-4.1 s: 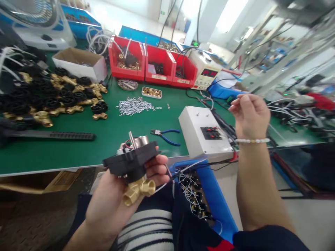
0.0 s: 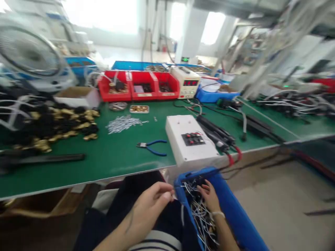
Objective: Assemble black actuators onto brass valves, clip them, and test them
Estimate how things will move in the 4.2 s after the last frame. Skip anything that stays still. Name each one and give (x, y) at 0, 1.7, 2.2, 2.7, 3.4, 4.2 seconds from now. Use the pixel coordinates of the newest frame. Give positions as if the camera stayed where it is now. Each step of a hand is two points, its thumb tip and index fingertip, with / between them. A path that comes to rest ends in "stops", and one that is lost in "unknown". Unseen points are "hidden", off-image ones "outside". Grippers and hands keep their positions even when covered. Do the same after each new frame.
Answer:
black actuator with white cable: hidden hidden hidden outside (123, 139) (133, 139)
white test lead with black connector: hidden hidden hidden (177, 187) (192, 165) (188, 185)

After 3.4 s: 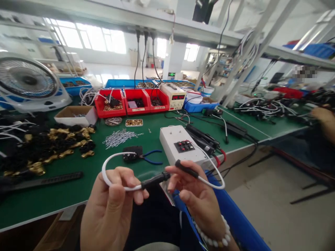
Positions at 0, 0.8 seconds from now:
white test lead with black connector: (187, 169) (185, 185)
left hand: (120, 180)/(124, 192) (154, 192)/(155, 183)
right hand: (186, 194)/(186, 164) (193, 182)/(184, 179)

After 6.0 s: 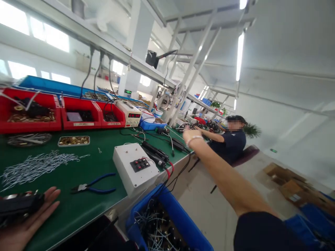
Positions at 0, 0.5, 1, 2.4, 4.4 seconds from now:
black actuator with white cable: hidden hidden hidden (100, 229) (49, 203)

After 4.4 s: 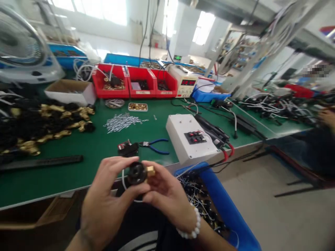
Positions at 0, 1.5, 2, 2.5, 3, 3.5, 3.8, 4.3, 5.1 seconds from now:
black actuator with white cable: (128, 149) (128, 149) (125, 148) (134, 155) (137, 156) (142, 159) (149, 151) (160, 163) (155, 171)
brass valve with black collar: (140, 173) hidden (154, 177) (145, 182) (145, 180) (146, 183) (152, 175) (168, 191) (163, 201)
left hand: (139, 182)/(130, 162) (159, 178)/(150, 168) (123, 144)/(126, 138) (127, 156)/(128, 134) (136, 159)/(136, 133) (135, 165)/(136, 137) (152, 184)/(132, 145) (167, 193)/(147, 157) (160, 202)/(139, 163)

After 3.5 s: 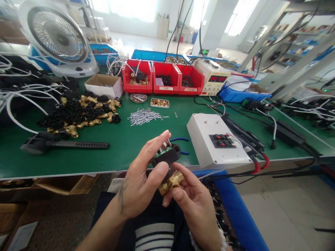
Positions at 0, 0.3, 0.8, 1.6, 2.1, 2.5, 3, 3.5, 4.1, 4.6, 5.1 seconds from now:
black actuator with white cable: (166, 155) (173, 149) (184, 164) (182, 171) (188, 173) (185, 169) (175, 159) (139, 142) (113, 150) (138, 145) (155, 152)
brass valve with black collar: (171, 181) (177, 174) (195, 196) (192, 206) (198, 209) (194, 202) (182, 187) (145, 152) (117, 161) (143, 162) (158, 176)
small metal retaining clip: hidden hidden hidden hidden hidden hidden hidden hidden (152, 119) (152, 132) (148, 156)
left hand: (162, 161)/(165, 133) (175, 184)/(160, 140) (191, 197)/(176, 155) (184, 204)/(170, 161) (193, 205)/(182, 162) (187, 200)/(179, 161) (179, 186)/(162, 153) (144, 154)/(131, 140) (117, 164)/(105, 149) (145, 167)/(127, 140) (162, 180)/(142, 144)
right hand: (172, 187)/(172, 164) (185, 175)/(177, 159) (225, 150)/(189, 143) unknown

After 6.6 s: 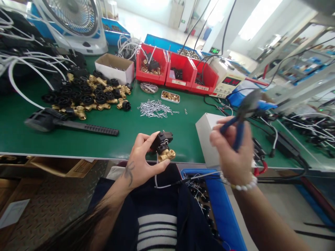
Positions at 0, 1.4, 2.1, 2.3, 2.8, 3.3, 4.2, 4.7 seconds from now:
brass valve with black collar: (166, 155) (167, 156) (168, 156) (167, 157) (168, 156) (170, 156) (169, 162) (170, 158)
blue-handled cutting pliers: (243, 116) hidden (280, 116) (187, 146) (252, 128) (205, 133) (164, 155) (185, 150)
left hand: (166, 158)/(160, 133) (166, 159)/(162, 133) (167, 160)/(164, 133) (167, 160)/(164, 134) (167, 160)/(165, 134) (168, 160)/(166, 133) (172, 162)/(168, 148) (170, 162)/(163, 150)

